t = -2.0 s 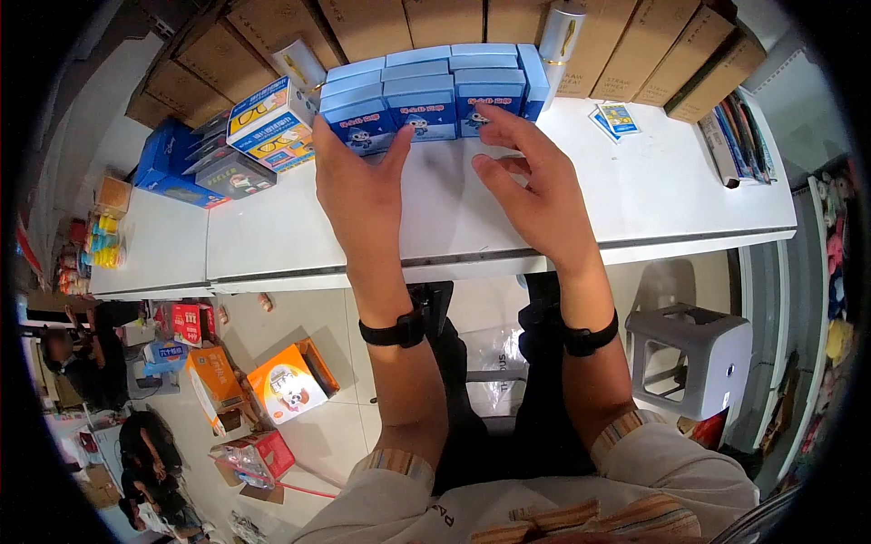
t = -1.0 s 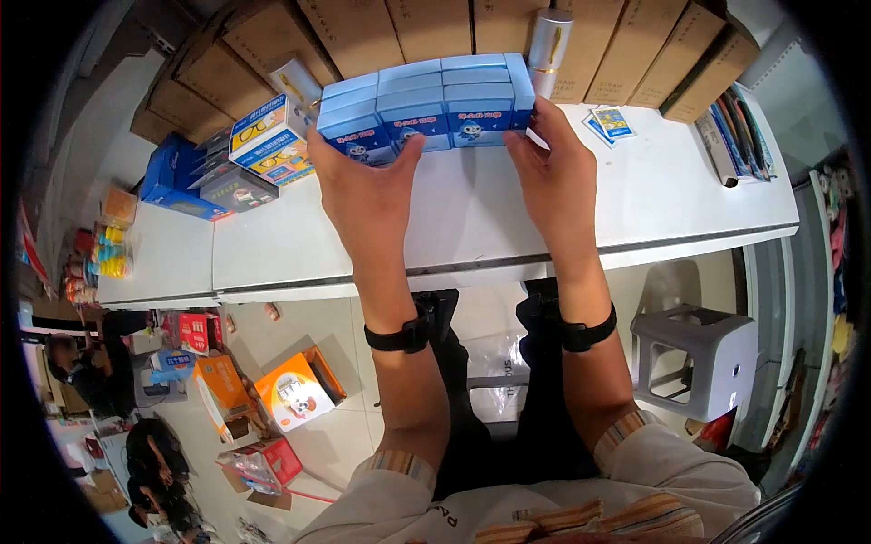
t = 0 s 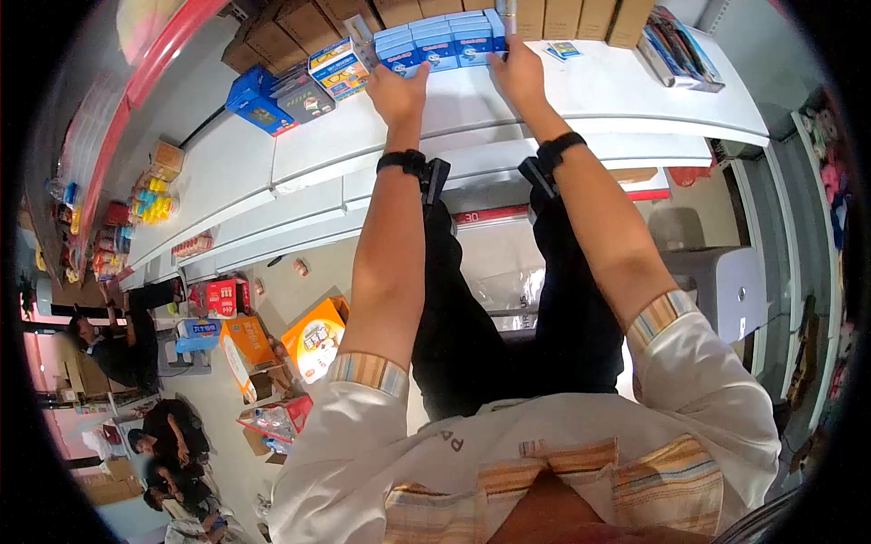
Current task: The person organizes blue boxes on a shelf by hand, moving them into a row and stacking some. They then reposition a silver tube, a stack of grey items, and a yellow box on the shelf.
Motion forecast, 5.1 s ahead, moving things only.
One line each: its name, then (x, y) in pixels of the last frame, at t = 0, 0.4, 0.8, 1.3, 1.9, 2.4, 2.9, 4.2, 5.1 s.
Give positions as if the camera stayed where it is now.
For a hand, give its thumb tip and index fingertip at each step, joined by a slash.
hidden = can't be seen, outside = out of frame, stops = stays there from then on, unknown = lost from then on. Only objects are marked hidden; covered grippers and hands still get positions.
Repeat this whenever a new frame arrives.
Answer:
left hand: (428, 66)/(390, 71) (417, 66)/(389, 64) (414, 60)/(393, 65) (400, 51)/(393, 67) (403, 50)/(378, 62) (288, 97)/(298, 93) (160, 131)/(180, 86) (151, 154)/(176, 105) (143, 174)/(170, 123)
right hand: (488, 54)/(502, 38) (491, 54)/(500, 41) (491, 52)/(503, 38) (484, 48)/(499, 43) (489, 47)/(500, 45) (506, 44)/(509, 44) stops

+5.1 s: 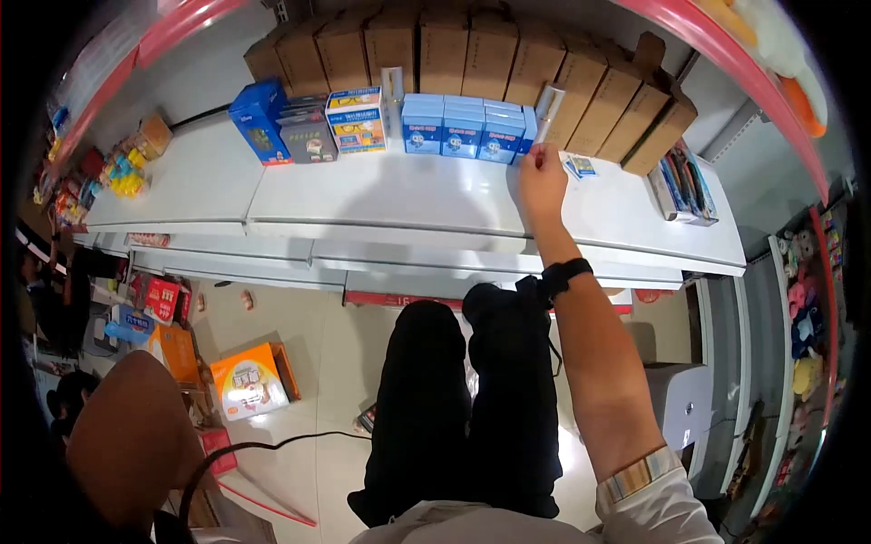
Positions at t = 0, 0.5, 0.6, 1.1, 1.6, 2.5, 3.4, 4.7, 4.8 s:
left hand: (93, 209)/(151, 132) (100, 186)/(156, 126) (96, 178)/(152, 120) (76, 189)/(131, 128) unknown
right hand: (527, 153)/(531, 151) (525, 153)/(528, 153) (529, 155)/(532, 154) (529, 158)/(530, 157) (530, 154)/(532, 151) (567, 172)/(564, 184) (571, 171)/(567, 177) stops

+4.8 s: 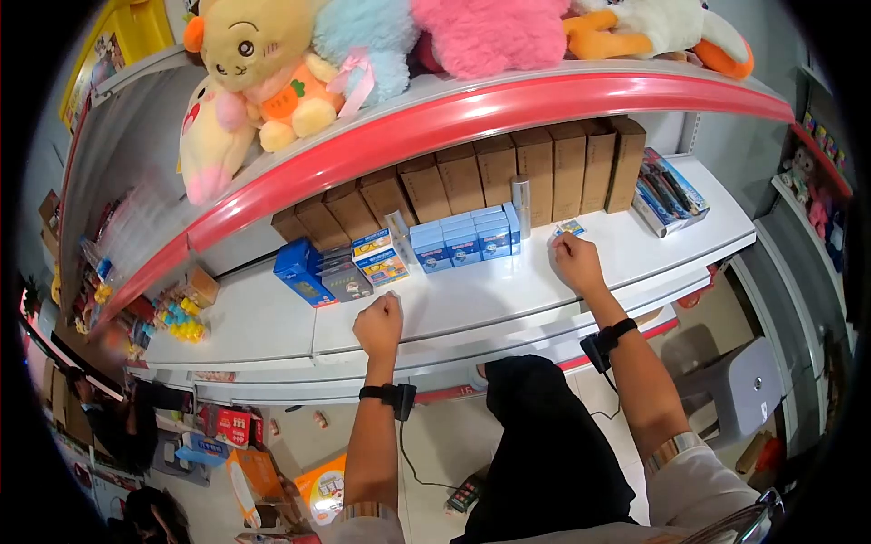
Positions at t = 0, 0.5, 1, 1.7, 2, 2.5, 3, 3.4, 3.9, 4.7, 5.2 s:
stack of grey packs: (344, 277) (344, 277) (344, 277) (352, 278) (356, 290) (410, 302) (458, 289) (491, 281) (499, 279) (529, 267) (553, 246)
left hand: (391, 292)/(389, 309) (387, 295)/(383, 300) (347, 286)/(329, 238) (341, 298)/(340, 263) (349, 312)/(342, 276) (408, 316)/(394, 268) (461, 303)/(430, 249) (497, 299)/(468, 261) (516, 306)/(471, 257) (540, 299)/(508, 261) (423, 306)/(404, 286)
right hand: (560, 242)/(557, 244) (559, 245)/(556, 247) (559, 243)/(557, 244) (559, 241)/(557, 245) (559, 241)/(558, 245) (560, 242)/(558, 246) (559, 244)/(557, 247) (517, 263)/(518, 237) (500, 291)/(520, 245) (528, 297)/(537, 236) (548, 267)/(566, 221)

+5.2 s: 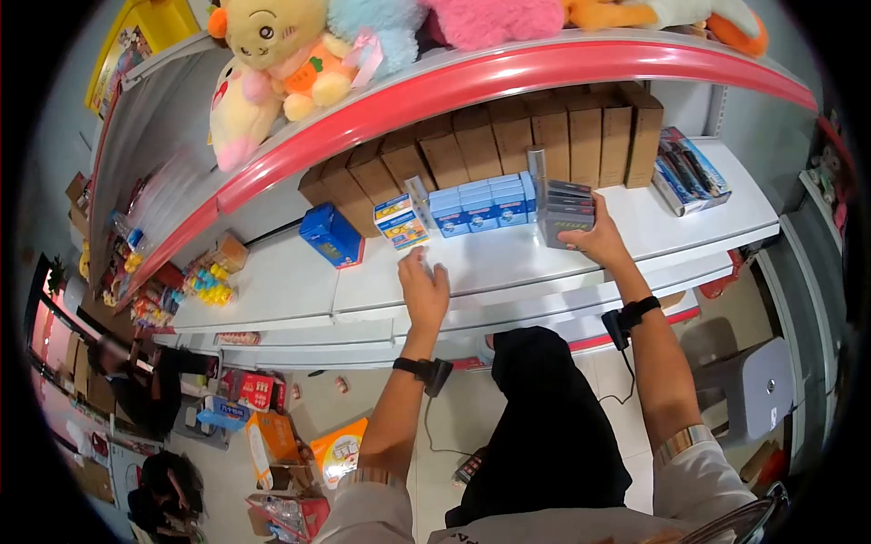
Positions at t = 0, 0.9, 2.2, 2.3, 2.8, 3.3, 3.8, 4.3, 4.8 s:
yellow, white and blue box: (400, 223) (400, 223) (386, 223) (376, 226) (364, 230) stops
silver tube: (421, 203) (421, 203) (421, 203) (421, 203) (421, 203) (420, 202) (412, 208) (430, 215) (456, 228)
left hand: (439, 268)/(421, 248) (342, 237)/(316, 216) (408, 233)/(372, 216) (397, 236)/(362, 218) (383, 239)/(353, 223) (424, 227)/(416, 195) (423, 219)/(424, 195) (443, 227)/(437, 214) (471, 238)/(460, 221)

